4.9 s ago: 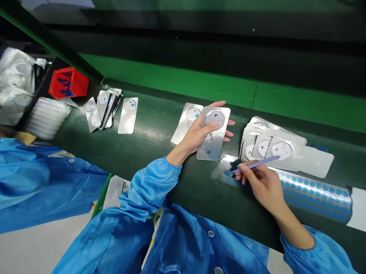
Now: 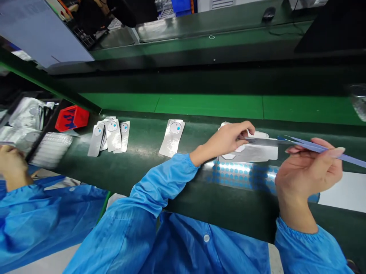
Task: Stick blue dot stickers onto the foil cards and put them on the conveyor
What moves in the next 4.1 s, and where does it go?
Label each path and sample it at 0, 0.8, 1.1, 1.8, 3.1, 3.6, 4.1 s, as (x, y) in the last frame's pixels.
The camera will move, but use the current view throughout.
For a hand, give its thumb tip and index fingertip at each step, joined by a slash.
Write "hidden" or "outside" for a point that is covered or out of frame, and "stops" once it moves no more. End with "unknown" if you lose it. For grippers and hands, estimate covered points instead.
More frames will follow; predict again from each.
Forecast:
purple tweezers: (323, 150) (226, 166) (252, 156) (255, 152) (245, 156) (249, 157) (254, 159)
silver foil card: (260, 142) (185, 139) (208, 164) (215, 173) (224, 172) (207, 163) (113, 140)
blue dot sticker: hidden (209, 180) (223, 168) (228, 167) hidden hidden hidden
left hand: (245, 115)/(243, 114) (190, 129)/(196, 115) (219, 162)/(231, 145) (228, 174)/(236, 160) (230, 166)/(233, 146) (213, 151)/(216, 151) (118, 127)/(106, 118)
right hand: (337, 148)/(305, 145) (215, 170)/(217, 175) (244, 157)/(242, 163) (239, 152)/(240, 160) (227, 159)/(229, 160) unknown

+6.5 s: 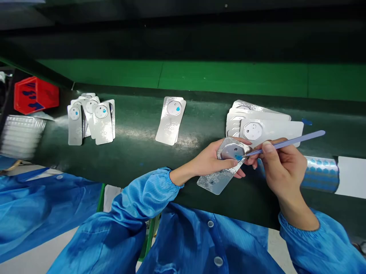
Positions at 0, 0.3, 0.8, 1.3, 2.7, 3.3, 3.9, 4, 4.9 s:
purple tweezers: (285, 144) (283, 142) (283, 143) (265, 142) (271, 150) (338, 141) (336, 153) (279, 150) (288, 146)
silver foil card: (223, 166) (224, 165) (224, 165) (233, 163) (172, 144) (102, 120) stops
silver foil card: (272, 132) (272, 132) (272, 132) (272, 132) (272, 132) (272, 132) (248, 117) (188, 113) (220, 157)
blue dot sticker: (238, 158) (238, 157) (238, 153) (239, 149) hidden hidden hidden hidden (104, 107)
left hand: (247, 167)/(250, 146) (248, 167)/(250, 146) (249, 162)/(250, 147) (249, 161)/(247, 133) (173, 127)/(176, 126) (200, 110)/(200, 104) (233, 111)/(216, 110) (185, 78)/(187, 95) (242, 159)/(248, 138)
right hand: (263, 144)/(256, 152) (260, 142)/(255, 151) (260, 143)/(256, 150) (242, 151)/(241, 148) (255, 153)/(254, 147) (315, 137)/(296, 134) (297, 144)/(286, 140) (255, 151)/(250, 149) (268, 148)/(261, 154)

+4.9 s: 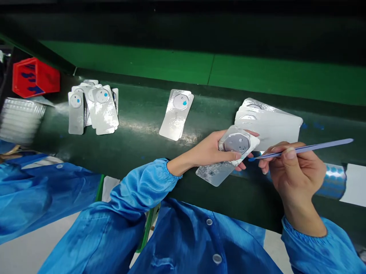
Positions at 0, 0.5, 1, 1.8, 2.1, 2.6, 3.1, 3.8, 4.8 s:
purple tweezers: (303, 149) (300, 146) (313, 152) (279, 148) (278, 145) (282, 149) (300, 167) (303, 169) (307, 158)
silver foil card: (226, 156) (230, 162) (231, 162) (243, 164) (241, 163) (236, 165) (233, 161) (234, 162) (233, 166)
blue dot sticker: (252, 159) (247, 156) hidden hidden (251, 150) (248, 150) (243, 147) (244, 150) (259, 153)
left hand: (253, 160)/(258, 138) (259, 170)/(257, 156) (262, 159)/(260, 146) (262, 163)/(259, 133) (259, 161)/(257, 133) (258, 156)/(252, 154) (255, 154)/(246, 152) (254, 156)/(248, 154) (261, 159)/(252, 159)
right hand: (281, 149)/(271, 156) (272, 144)/(265, 152) (282, 147)/(274, 152) (253, 151)/(251, 154) (251, 151)/(251, 155) (271, 146)/(260, 142) (268, 158)/(269, 153) (269, 159)/(270, 158) (298, 155)/(289, 157)

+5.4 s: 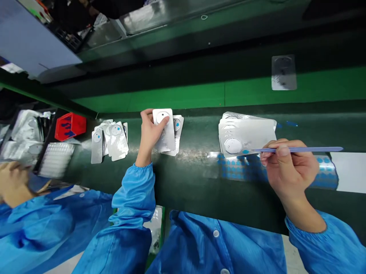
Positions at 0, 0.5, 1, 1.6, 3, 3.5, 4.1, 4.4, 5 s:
purple tweezers: (296, 150) (308, 146) (296, 146) (282, 146) (277, 147) (277, 147) (280, 155) (280, 155) (278, 158)
silver foil card: (249, 143) (252, 145) (214, 149) (224, 167) stops
blue dot sticker: (246, 151) (258, 145) (250, 149) (240, 153) (235, 154) (236, 154) (235, 155) stops
left hand: (170, 118)/(159, 112) (238, 158)/(230, 139) (211, 128)/(224, 124) (232, 154)/(243, 143) (234, 154)/(244, 143) (238, 155)/(246, 144) (244, 156)/(245, 146) (239, 154)/(241, 145) (239, 157)/(240, 146)
right hand: (277, 146)/(270, 150) (293, 143)/(287, 146) unknown

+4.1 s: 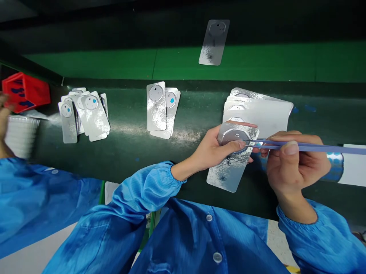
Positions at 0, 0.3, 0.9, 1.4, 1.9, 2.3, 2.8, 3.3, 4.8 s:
purple tweezers: (309, 147) (309, 147) (306, 150) (282, 133) (282, 139) (296, 134) (310, 152) (307, 157) hidden
silver foil card: (232, 157) (229, 156) (230, 155) (238, 156) (243, 158) (236, 158) (232, 154) (233, 155) hidden
silver foil card: (214, 43) (214, 43) (214, 43) (214, 43) (214, 43) (214, 43) (214, 43) (214, 43) (113, 17)
left hand: (259, 146)/(257, 133) (252, 142)/(251, 131) (250, 146)/(251, 132) (254, 149)/(253, 125) (260, 151)/(257, 124) (257, 144)/(256, 130) (250, 143)/(244, 136) (249, 145)/(243, 138) (133, 15)/(135, 13)
right hand: (286, 143)/(275, 141) (282, 143)/(275, 140) (269, 146)/(267, 143) (258, 139)/(257, 131) (246, 141)/(251, 148) (271, 136)/(261, 136) (270, 146)/(276, 139) (266, 150)/(271, 147) unknown

